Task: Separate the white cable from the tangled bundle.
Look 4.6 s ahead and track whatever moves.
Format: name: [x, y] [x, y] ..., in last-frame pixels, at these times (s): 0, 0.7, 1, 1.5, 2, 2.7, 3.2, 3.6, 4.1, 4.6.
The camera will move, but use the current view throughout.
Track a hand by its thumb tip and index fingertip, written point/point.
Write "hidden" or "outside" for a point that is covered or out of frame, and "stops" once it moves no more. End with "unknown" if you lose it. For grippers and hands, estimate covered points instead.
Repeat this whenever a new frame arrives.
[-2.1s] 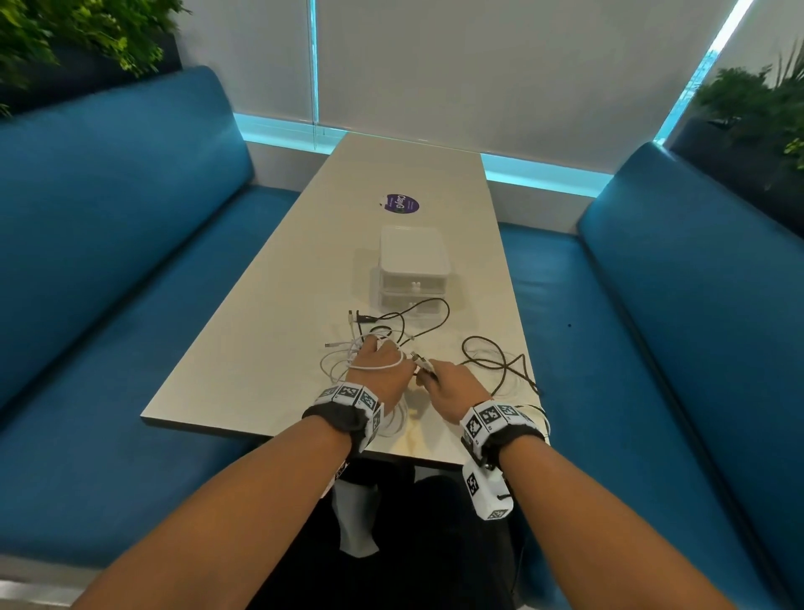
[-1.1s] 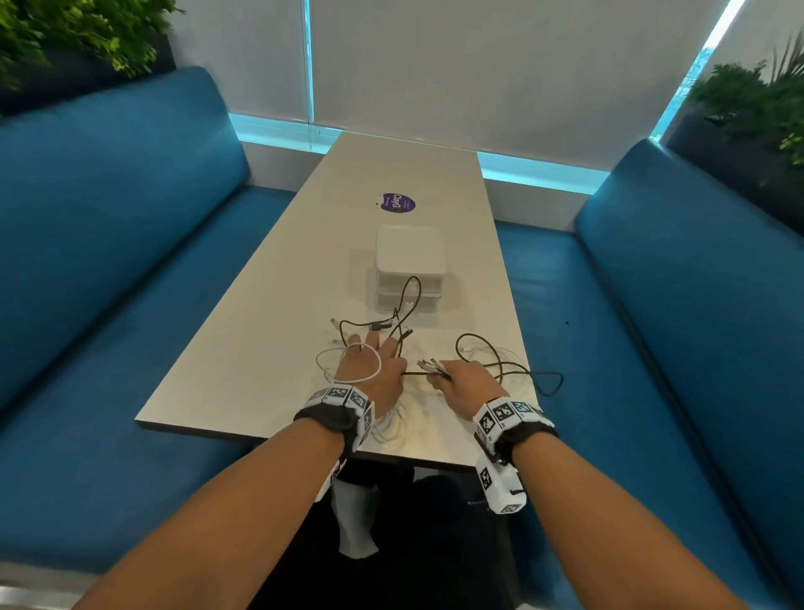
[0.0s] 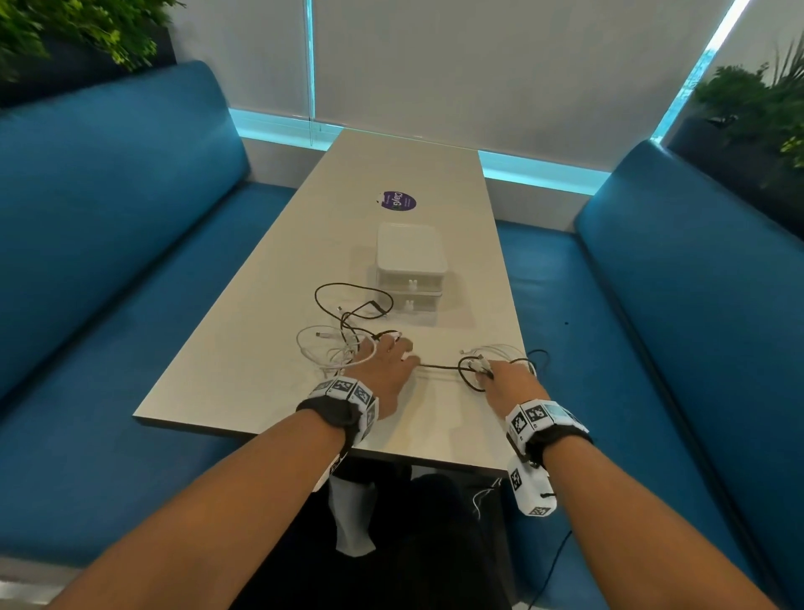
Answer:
black cable: [462, 367] [451, 354] [469, 357] [467, 355] [452, 364] [460, 353] [509, 377] [550, 376] [544, 379] [540, 382]
black cable: [353, 306] [354, 313] [354, 313] [354, 313] [354, 313] [354, 313] [354, 313] [354, 313] [354, 313] [380, 310]
left hand: [387, 384]/[415, 353] [400, 372]/[413, 368] [406, 373]/[413, 364] [412, 365]/[419, 364] [386, 372]/[404, 359] [406, 362]/[392, 363] [420, 373]/[418, 366] [393, 364]/[397, 357] [406, 335]/[410, 329] [362, 316]/[369, 314]
right hand: [480, 370]/[484, 381] [452, 359]/[452, 333] [446, 373]/[434, 351] [431, 364]/[437, 372] [452, 363]/[463, 373] [475, 355]/[479, 352] [447, 379]/[455, 385] [517, 378]/[523, 370] [468, 355]/[470, 360] [445, 355]/[448, 365]

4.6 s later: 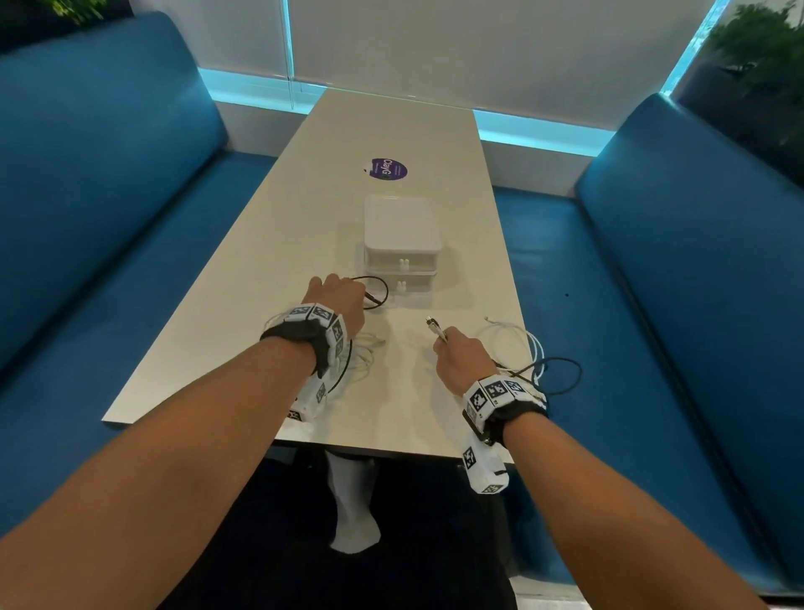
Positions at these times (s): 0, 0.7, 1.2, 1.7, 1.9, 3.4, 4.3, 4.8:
black cable: [543, 367] [534, 367] [540, 372] [541, 372] [544, 378] [533, 369] [534, 394] [530, 356]
black cable: [368, 294] [390, 305] [403, 307] [364, 310] [365, 311] [354, 309] [356, 305] [373, 327]
left hand: [350, 301]/[358, 298] [367, 296]/[377, 308] [372, 310]/[391, 310] [415, 331]/[412, 336] [390, 335]/[394, 342] [388, 371]/[393, 374] [388, 367]/[399, 367] [361, 370]/[372, 371]
right hand: [440, 341]/[444, 350] [434, 321]/[427, 339] [440, 335]/[422, 342] [435, 322]/[429, 336] [433, 315]/[437, 337] [402, 334]/[413, 351] [416, 355]/[419, 368] [476, 356]/[484, 359]

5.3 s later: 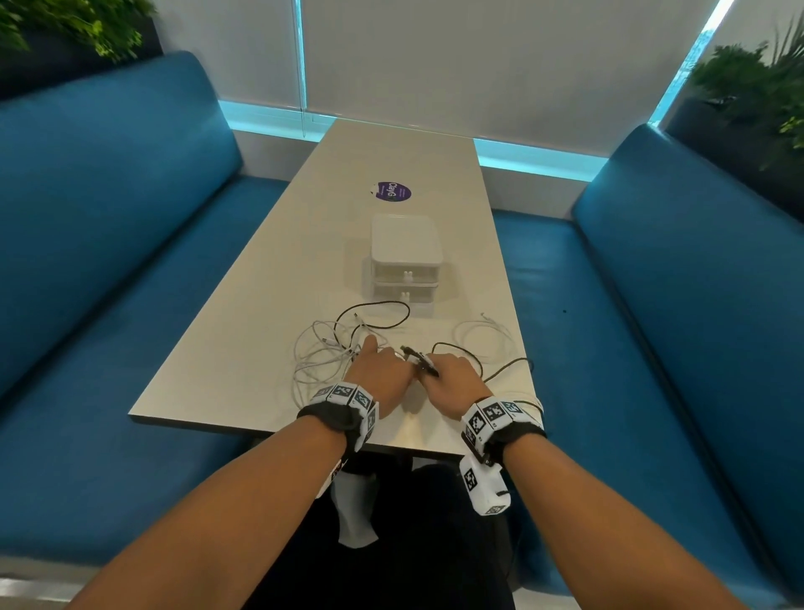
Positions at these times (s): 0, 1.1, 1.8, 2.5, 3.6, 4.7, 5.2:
black cable: [528, 405] [533, 404] [531, 405] [529, 403] [494, 362] [543, 389] [479, 367]
black cable: [396, 333] [437, 348] [468, 341] [490, 346] [469, 365] [519, 375] [479, 367]
tangled white cables: [327, 360] [327, 360] [327, 360] [327, 360] [337, 351] [303, 350] [304, 351]
left hand: [393, 372]/[402, 381] [399, 366]/[399, 376] [406, 359]/[402, 365] [405, 364]/[405, 371] [391, 373]/[382, 357] [342, 357]/[349, 340] [371, 365]/[370, 352]
right hand: [422, 371]/[423, 384] [423, 367]/[432, 373] [419, 365]/[423, 374] [427, 370]/[429, 374] [498, 365]/[500, 376] [550, 395]/[555, 405] [482, 375]/[483, 369]

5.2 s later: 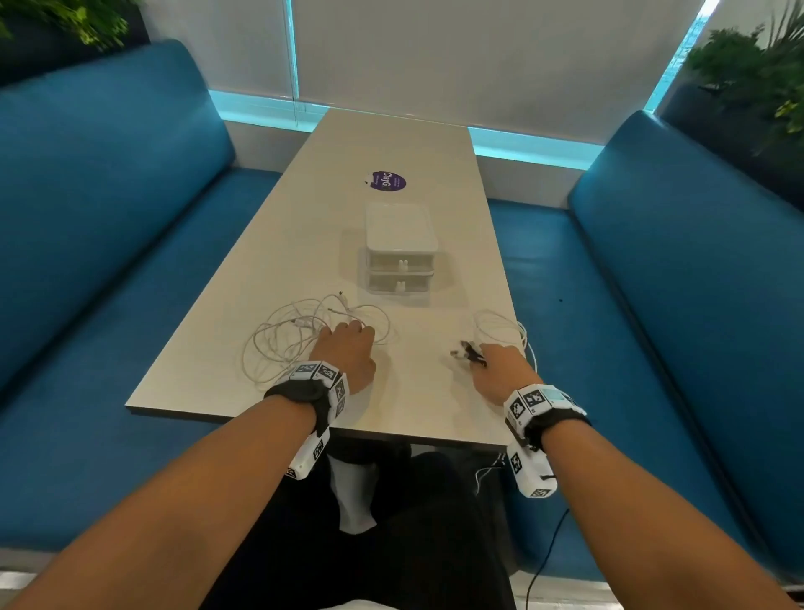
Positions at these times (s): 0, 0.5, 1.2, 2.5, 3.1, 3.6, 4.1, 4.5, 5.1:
black cable: [475, 355] [487, 340] [416, 344] [412, 346] [409, 348] [428, 313] [431, 326] [433, 326] [443, 312]
black cable: [475, 355] [487, 340] [416, 344] [412, 346] [409, 348] [428, 313] [431, 326] [433, 326] [443, 312]
left hand: [368, 354]/[366, 342] [383, 359]/[385, 345] [407, 343]/[404, 307] [416, 326]/[411, 346] [402, 324]/[394, 342] [379, 325]/[380, 315] [402, 357]/[399, 358] [406, 357]/[417, 351] [402, 363]/[395, 363]
right hand: [478, 363]/[479, 357] [491, 355]/[493, 359] [409, 356]/[414, 368] [401, 354]/[394, 342] [406, 357]/[403, 371] [437, 338]/[422, 344] [430, 342]/[419, 347] [416, 325]/[417, 344] [433, 320]/[426, 335]

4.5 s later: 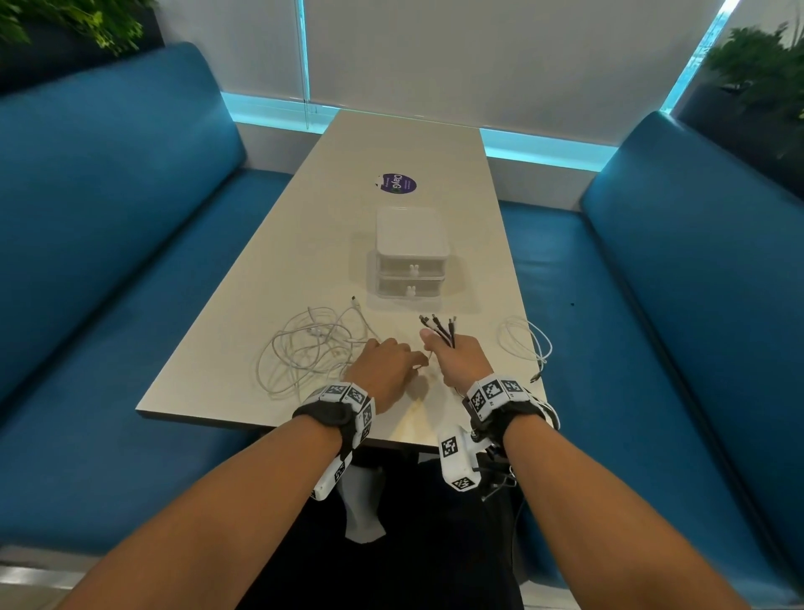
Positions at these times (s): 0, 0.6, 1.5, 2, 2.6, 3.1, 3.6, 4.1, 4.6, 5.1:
black cable: [443, 332] [454, 319] [453, 322] [425, 354] [447, 330] [429, 359] [422, 346] [457, 354] [422, 351] [457, 348]
black cable: [443, 332] [454, 319] [453, 322] [425, 354] [447, 330] [429, 359] [422, 346] [457, 354] [422, 351] [457, 348]
tangled white cables: [315, 350] [316, 351] [325, 350] [331, 351] [323, 351] [322, 352] [330, 349] [341, 341] [357, 340] [378, 339]
left hand: [416, 363]/[427, 357] [412, 370]/[405, 370] [393, 361]/[391, 361] [400, 364]/[404, 363] [390, 366]/[400, 371] [401, 366]/[402, 368] [387, 364]/[395, 363] [379, 357]/[382, 358] [393, 359]/[408, 366] [381, 356]/[383, 358]
right hand: [427, 331]/[427, 351] [443, 327]/[436, 341] [454, 333]/[449, 343] [420, 362]/[422, 369] [449, 340]/[459, 313] [424, 368]/[427, 376] [425, 348]/[425, 354] [464, 361]/[466, 370] [426, 361]/[422, 370] [466, 356]/[466, 363]

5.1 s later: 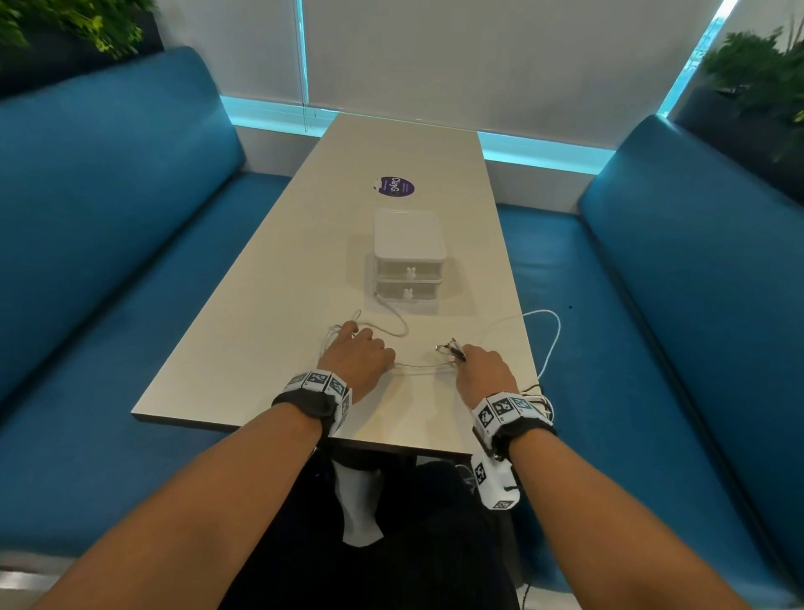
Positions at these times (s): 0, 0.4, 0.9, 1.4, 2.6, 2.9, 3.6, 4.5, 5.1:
black cable: [454, 351] [426, 348] [442, 350] [436, 357] [456, 352] [459, 353] [463, 352] [444, 353] [421, 361]
black cable: [454, 351] [426, 348] [442, 350] [436, 357] [456, 352] [459, 353] [463, 352] [444, 353] [421, 361]
tangled white cables: [374, 342] [381, 340] [380, 343] [378, 345] [374, 356] [381, 354] [392, 357] [401, 361] [399, 369]
left hand: [378, 359]/[380, 361] [392, 365]/[390, 367] [388, 355]/[383, 359] [406, 366]/[410, 371] [383, 372]/[388, 348] [365, 357]/[369, 346] [393, 358]/[393, 352] [394, 359]/[399, 361] [383, 361]/[395, 367]
right hand: [463, 359]/[462, 366] [429, 362]/[436, 361] [445, 359]/[448, 366] [441, 362]/[436, 368] [462, 361]/[463, 370] [464, 361]/[464, 371] [469, 359]/[469, 367] [446, 357]/[445, 362] [411, 370]/[416, 381]

